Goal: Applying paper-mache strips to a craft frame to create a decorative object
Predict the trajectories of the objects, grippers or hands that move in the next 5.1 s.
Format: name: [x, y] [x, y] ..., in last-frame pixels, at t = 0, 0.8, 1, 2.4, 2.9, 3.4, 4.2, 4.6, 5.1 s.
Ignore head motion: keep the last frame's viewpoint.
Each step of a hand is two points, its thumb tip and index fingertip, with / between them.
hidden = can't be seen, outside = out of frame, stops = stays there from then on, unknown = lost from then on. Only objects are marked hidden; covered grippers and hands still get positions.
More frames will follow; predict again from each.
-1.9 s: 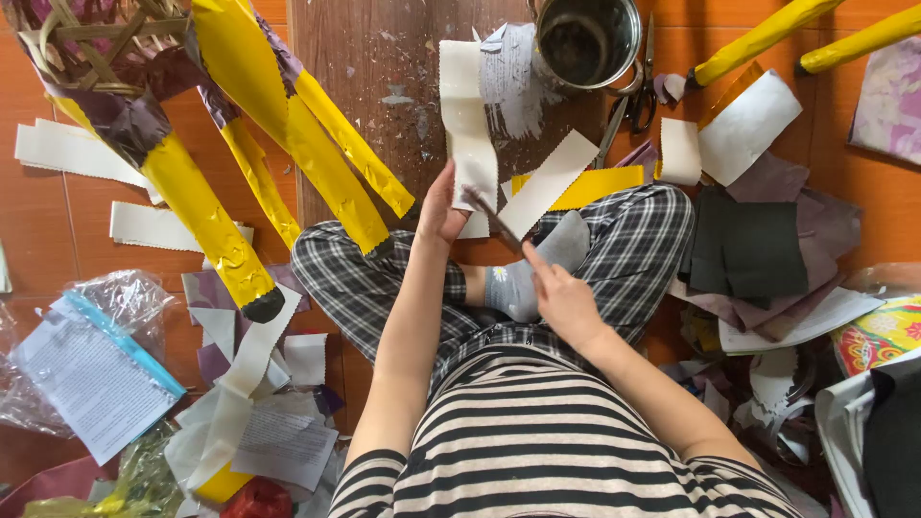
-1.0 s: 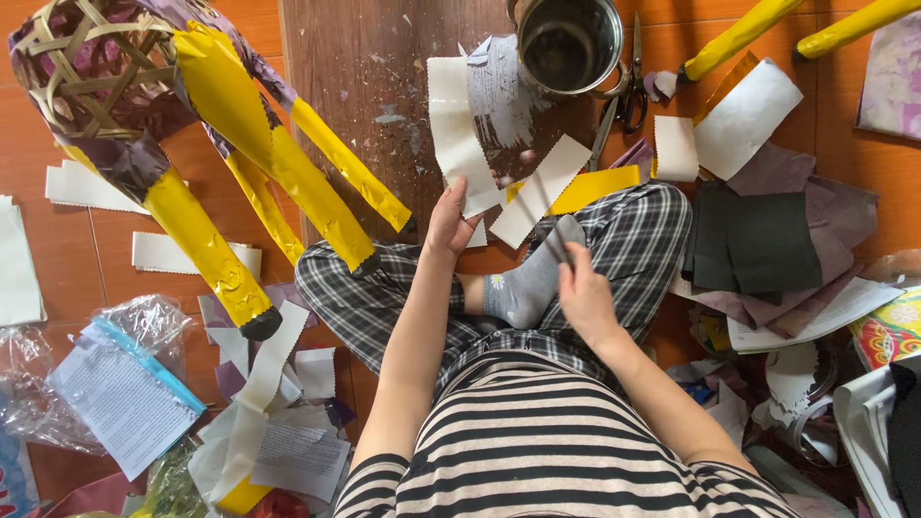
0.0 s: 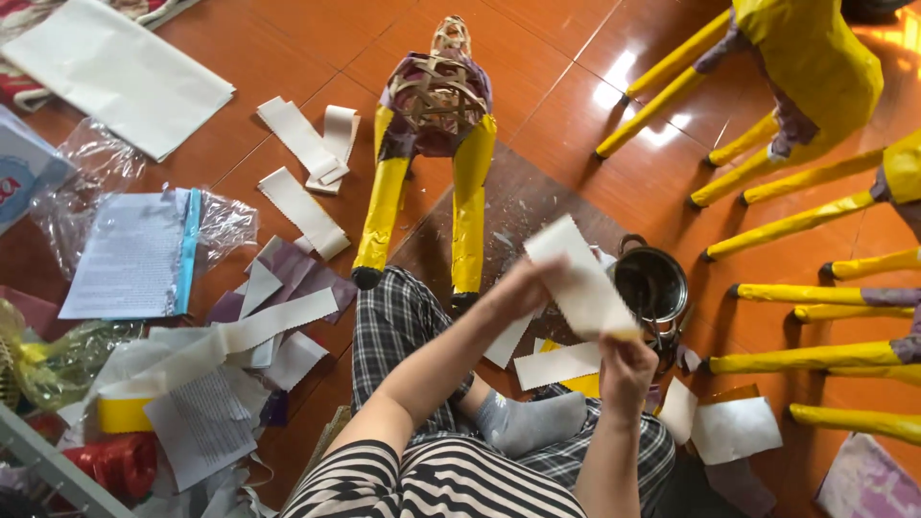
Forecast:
woven bamboo horse frame with yellow legs: [436, 144] [431, 145] [433, 147] [410, 135] [420, 147] stops
yellow and white paper strip: [580, 281] [420, 243] [408, 262] [422, 208] [425, 207] [439, 195] [411, 182] [414, 176] [423, 186]
left hand: [573, 257]/[572, 242] [349, 244]/[351, 246] [359, 237]/[359, 237] [449, 281]/[456, 271] [429, 296]/[466, 303] [399, 201]/[423, 221] [323, 166]/[313, 162] [376, 174]/[377, 176] [382, 194]/[399, 182]
right hand: [600, 326]/[599, 325] [450, 197]/[453, 209] [436, 227]/[443, 237] [434, 195]/[438, 193] [437, 198]/[439, 197] [458, 196]/[461, 189] [480, 170]/[482, 166] [468, 166]/[469, 165] [467, 193]/[468, 194]

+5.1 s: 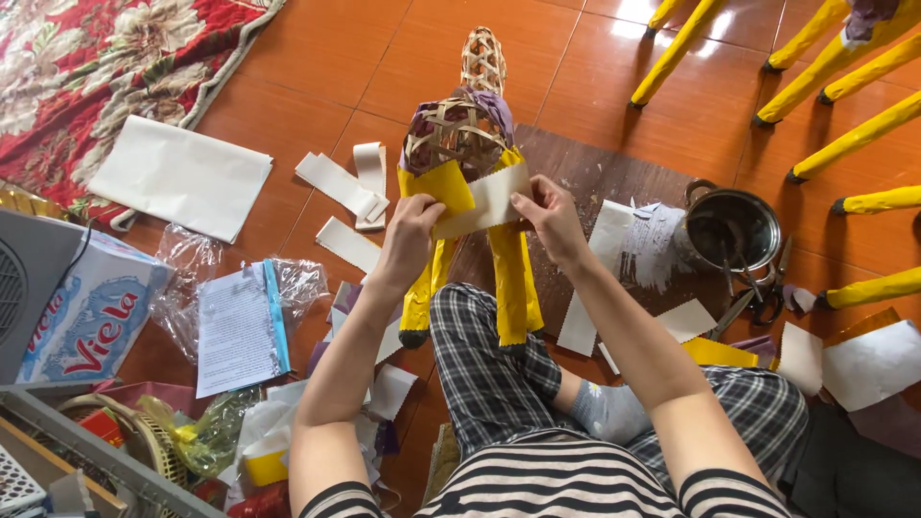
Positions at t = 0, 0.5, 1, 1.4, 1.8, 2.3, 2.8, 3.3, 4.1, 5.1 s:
woven bamboo horse frame with yellow legs: [460, 161] [461, 158] [480, 151] [484, 149] [480, 158] [482, 164] [484, 164] [474, 164] [463, 170] [461, 182]
yellow and white paper strip: [468, 201] [480, 200] [444, 168] [432, 166] [427, 168] [432, 175] [434, 184] [427, 187] [412, 196] hidden
left hand: [431, 219]/[444, 204] [448, 184]/[449, 190] [454, 199]/[447, 190] [416, 161]/[422, 159] [409, 155]/[420, 161] [415, 159]/[421, 157] [419, 151]/[410, 144] [411, 170]/[420, 151] [383, 194]/[396, 170] [408, 319]/[393, 266]
right hand: [513, 197]/[514, 196] [516, 195]/[518, 195] [442, 148]/[445, 151] [463, 181]/[455, 164] [452, 197]/[461, 156] [445, 180]/[440, 172] [452, 180]/[446, 186] [442, 179]/[434, 185] [432, 181]/[429, 195] [508, 318]/[537, 260]

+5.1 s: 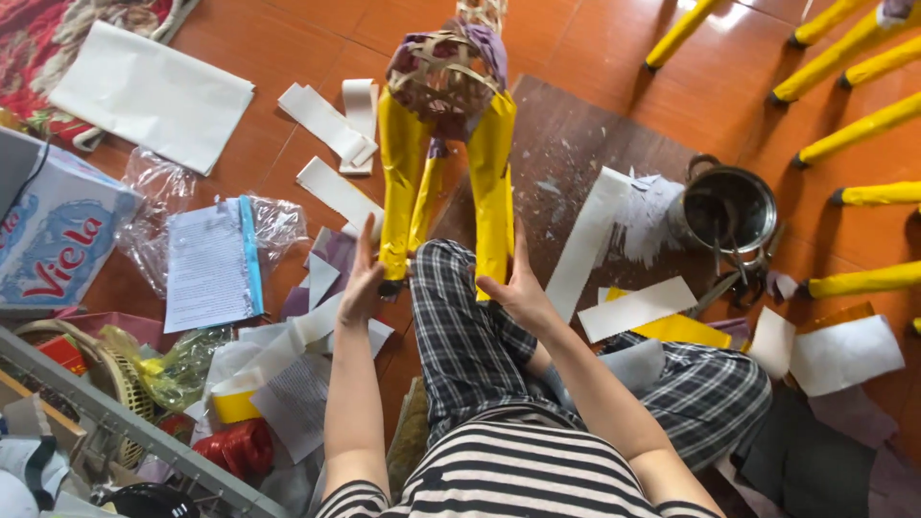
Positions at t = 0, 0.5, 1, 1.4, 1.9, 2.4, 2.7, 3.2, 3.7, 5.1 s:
woven bamboo horse frame with yellow legs: [446, 127] [452, 122] [452, 122] [458, 104] [449, 102] [452, 107] [459, 126] stops
yellow and white paper strip: [587, 245] [587, 245] [578, 236] [582, 227] [579, 226] [582, 229] [585, 230] [587, 239] [580, 244] [576, 235]
thin glue brush: [731, 248] [731, 248] [731, 248] [731, 248] [731, 248] [731, 248] [731, 248] [731, 248] [726, 247] [649, 280]
left hand: [377, 266]/[369, 211] [513, 307]/[527, 302] [450, 242]/[452, 227] [412, 151]/[378, 127] [401, 149]/[385, 125] [396, 163]/[381, 127] [400, 229]/[400, 232] [565, 280]/[560, 278] [552, 292]/[550, 275] [557, 285]/[558, 271]
right hand: [481, 275]/[519, 218] [547, 310]/[551, 310] [551, 310]/[557, 299] [557, 299]/[559, 289] [554, 296]/[554, 289] [554, 297]/[556, 290] [558, 295]/[558, 292] [549, 311]/[549, 298] [707, 268]/[728, 252] [650, 310]/[649, 284]

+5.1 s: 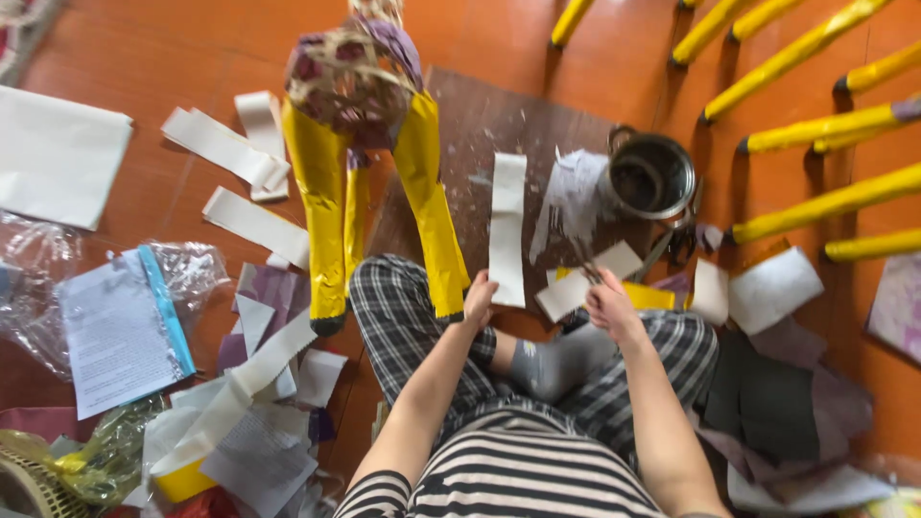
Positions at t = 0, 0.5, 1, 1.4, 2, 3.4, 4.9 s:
woven bamboo horse frame with yellow legs: [360, 132] [360, 132] [360, 132] [360, 132] [360, 132] [360, 132] [387, 122]
yellow and white paper strip: [507, 230] [509, 230] [506, 229] [506, 221] [506, 225] [520, 243] [612, 298]
thin glue brush: [586, 262] [523, 208] [520, 267] [541, 307] [543, 332] [670, 223] [670, 223]
left hand: [501, 278]/[500, 262] [502, 294]/[498, 274] [503, 295]/[505, 283] [498, 276]/[502, 274] [493, 274]/[498, 271] [519, 279]/[519, 274] [445, 234]/[465, 222]
right hand: [592, 290]/[588, 264] [545, 253]/[538, 225] [539, 321]/[535, 289] [556, 364]/[550, 341] [553, 370]/[552, 355] [540, 212]/[543, 198] [634, 287]/[632, 288]

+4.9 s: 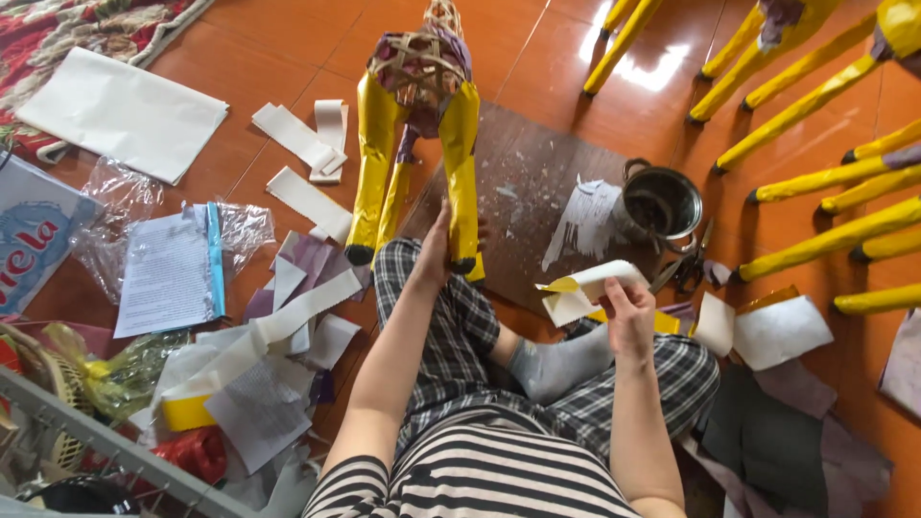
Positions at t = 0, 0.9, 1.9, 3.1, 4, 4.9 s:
woven bamboo horse frame with yellow legs: [420, 115] [442, 137] [438, 145] [429, 163] [425, 158] [422, 143]
yellow and white paper strip: [590, 285] [511, 212] [455, 179] [434, 192] [422, 187] [445, 149]
left hand: [450, 201]/[470, 203] [445, 220]/[487, 237] [450, 183]/[464, 207] [456, 214]/[455, 233] [404, 194]/[418, 192] [467, 180]/[457, 177]
right hand: [610, 275]/[608, 278] [519, 197]/[519, 195] [464, 165]/[465, 177] [447, 148]/[465, 165] [439, 209]/[446, 190] [485, 179]/[481, 155]

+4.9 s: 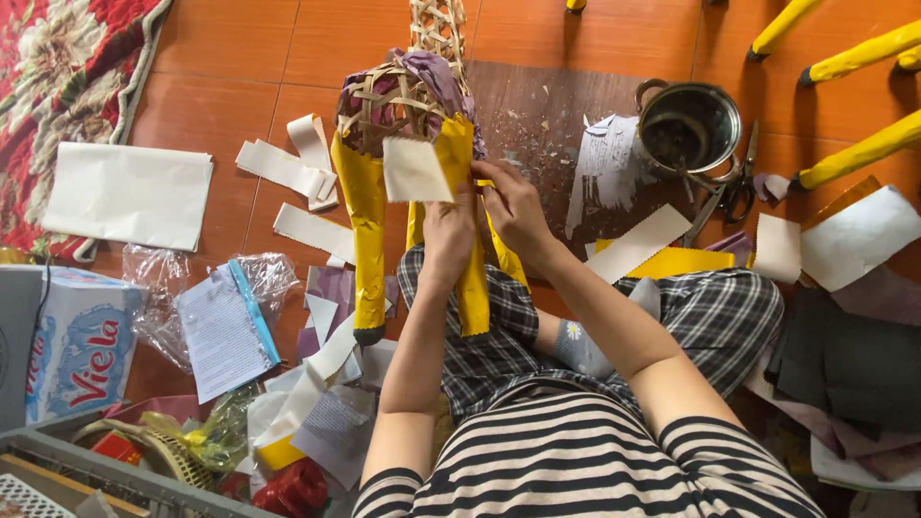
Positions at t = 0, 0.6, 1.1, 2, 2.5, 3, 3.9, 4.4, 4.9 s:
yellow and white paper strip: [429, 165] [459, 158] [453, 164] [447, 173] [453, 147] hidden hidden hidden hidden
short white paper strip: [638, 245] [638, 245] [638, 245] [638, 245] [638, 245] [649, 246] [574, 230] [569, 230] [560, 224]
thin glue brush: [691, 173] [691, 173] [691, 173] [691, 173] [691, 173] [691, 173] [691, 173] [729, 141] [684, 166]
left hand: [462, 191]/[453, 185] [487, 195]/[454, 149] [484, 199]/[446, 150] [491, 221]/[409, 178] [508, 272]/[453, 225] [508, 295]/[518, 280] [550, 264]/[543, 259] stops
right hand: [482, 186]/[469, 161] [483, 139]/[477, 149] [465, 147]/[469, 140] [420, 173]/[458, 102] [430, 137]/[490, 78] [617, 261]/[616, 260] [566, 264]/[571, 266] [736, 146]/[734, 150] [695, 199]/[702, 200]

